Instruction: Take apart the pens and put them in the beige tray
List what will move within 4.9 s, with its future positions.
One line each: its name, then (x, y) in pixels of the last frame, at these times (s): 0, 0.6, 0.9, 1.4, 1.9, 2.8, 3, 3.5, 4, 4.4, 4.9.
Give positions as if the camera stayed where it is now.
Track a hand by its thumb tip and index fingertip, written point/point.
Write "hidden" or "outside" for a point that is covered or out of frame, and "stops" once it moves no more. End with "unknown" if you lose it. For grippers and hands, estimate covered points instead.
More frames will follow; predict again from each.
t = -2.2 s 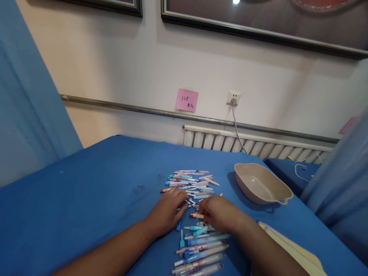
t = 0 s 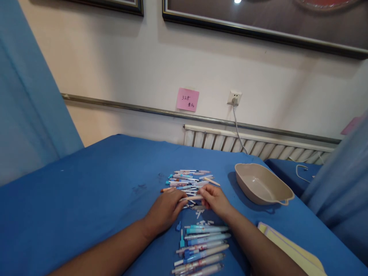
peach pen: (195, 198) (217, 202) (201, 218) (207, 216) stops
light teal pen: (206, 230) (206, 230) (206, 230) (206, 230) (206, 230) (198, 224) (197, 219) (194, 202) (192, 202) (193, 199) (196, 196)
thin white pen refill: hidden (185, 194) (186, 196) (195, 198) (199, 206) (197, 205) (197, 205) hidden hidden hidden hidden
left hand: (187, 200)/(188, 202) (183, 196)/(183, 200) (185, 198)/(184, 201) (186, 201)/(186, 202) (187, 208)/(189, 203) (188, 206)/(191, 209) (189, 208)/(192, 210) (189, 205)/(190, 205) (189, 206)/(189, 207) (188, 203)/(189, 204) (188, 202)/(187, 205)
right hand: (200, 189)/(199, 194) (214, 184)/(213, 187) (202, 207)/(207, 210) (206, 199)/(204, 201) (211, 215)/(208, 211) (215, 227)/(208, 224) (213, 223)/(208, 222) (198, 199)/(204, 204) (194, 199)/(199, 202) (198, 193)/(197, 196) (197, 197)/(199, 184)

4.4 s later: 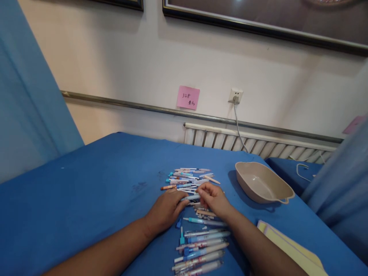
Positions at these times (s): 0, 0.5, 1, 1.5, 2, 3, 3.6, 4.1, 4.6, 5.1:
light teal pen: (193, 197) (196, 194) (195, 197) (206, 192) (194, 215) (211, 205) hidden hidden hidden hidden
blue pen with teal tip: (206, 222) (206, 222) (206, 222) (206, 222) (206, 222) (209, 221) (198, 199) (194, 199) (199, 195) (198, 198)
left hand: (188, 201)/(189, 202) (188, 200)/(187, 203) (188, 200)/(187, 202) (187, 201)/(186, 202) (189, 206)/(191, 205) (196, 225)/(195, 223) (186, 201)/(191, 199) (191, 207)/(192, 207) (188, 202)/(188, 202) (187, 199)/(187, 200)
right hand: (198, 191)/(197, 194) (197, 195)/(199, 183) (200, 188)/(199, 191) (211, 185)/(209, 188) (196, 203)/(197, 209) (214, 191)/(218, 193) (201, 205)/(204, 210) (196, 199)/(201, 214) (198, 195)/(199, 189) (202, 189)/(200, 184)

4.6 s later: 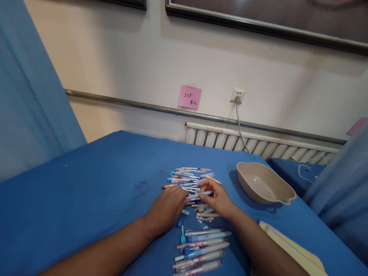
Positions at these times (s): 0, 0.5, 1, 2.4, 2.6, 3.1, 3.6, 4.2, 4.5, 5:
clear white pen: (205, 232) (205, 232) (205, 232) (196, 231) (196, 228) (197, 199) (195, 199) (194, 199) (194, 198) (191, 198)
light blue pen with blue clip: (210, 236) (210, 236) (210, 236) (210, 236) (198, 232) (204, 228) stops
right hand: (199, 195)/(200, 188) (203, 189)/(201, 183) (204, 189)/(206, 192) (209, 236)/(203, 232) (206, 235)/(204, 230) (201, 196)/(205, 201) (199, 191)/(204, 199) (196, 194)/(198, 201) (197, 197)/(199, 198) (197, 197)/(199, 196)

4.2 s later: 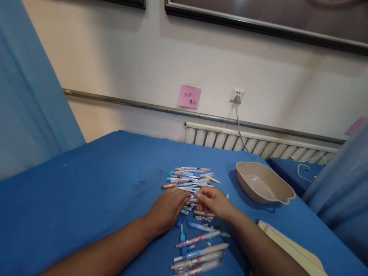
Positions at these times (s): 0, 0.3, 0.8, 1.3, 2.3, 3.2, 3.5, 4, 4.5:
thin white pen refill: hidden hidden hidden hidden hidden hidden (194, 197) (205, 184) (197, 197)
left hand: (189, 200)/(191, 201) (189, 200)/(187, 204) (190, 203)/(190, 196) (189, 202)/(187, 203) (186, 199)/(186, 203) (188, 203)/(186, 206) (188, 203)/(187, 204) (190, 209)/(186, 207) (188, 203)/(187, 209)
right hand: (196, 193)/(198, 201) (196, 197)/(198, 198) (197, 197)/(199, 196) (198, 197)/(199, 196) (197, 203)/(198, 200) (198, 193)/(199, 199) (198, 190)/(198, 194) (216, 181)/(218, 184) (206, 202)/(209, 199)

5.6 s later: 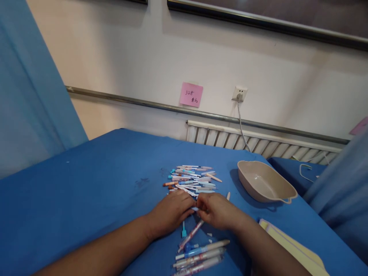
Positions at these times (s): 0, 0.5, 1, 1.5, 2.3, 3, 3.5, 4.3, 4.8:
light blue pen with blue clip: (195, 209) (197, 195) (194, 199) (195, 197) (195, 191) (198, 188) (203, 185) (210, 194) (204, 207)
left hand: (196, 213)/(196, 213) (189, 197)/(190, 195) (191, 202)/(192, 200) (189, 198)/(190, 198) (188, 193)/(187, 195) (187, 191)/(186, 194) (190, 202)/(189, 197) (192, 212)/(187, 216) (193, 217)/(189, 217)
right hand: (201, 213)/(198, 210) (201, 189)/(206, 196) (197, 193)/(200, 203) (199, 189)/(203, 206) (204, 184)/(204, 183) (208, 181)/(207, 184) (214, 180)/(212, 182) (222, 184)/(218, 185) (211, 198)/(212, 199)

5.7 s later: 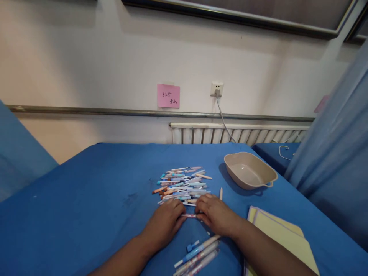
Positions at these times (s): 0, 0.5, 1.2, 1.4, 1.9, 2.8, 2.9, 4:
left hand: (187, 217)/(186, 218) (183, 214)/(181, 216) (189, 222)/(189, 222) (189, 223)/(190, 217) (189, 222)/(191, 224) (191, 227)/(191, 219) (189, 224)/(189, 228) (187, 216)/(186, 223)
right hand: (198, 218)/(196, 216) (206, 196)/(203, 201) (195, 213)/(199, 223) (195, 218)/(195, 218) (197, 215)/(196, 217) (195, 217)/(196, 219) (196, 216)/(197, 219) (204, 201)/(205, 204)

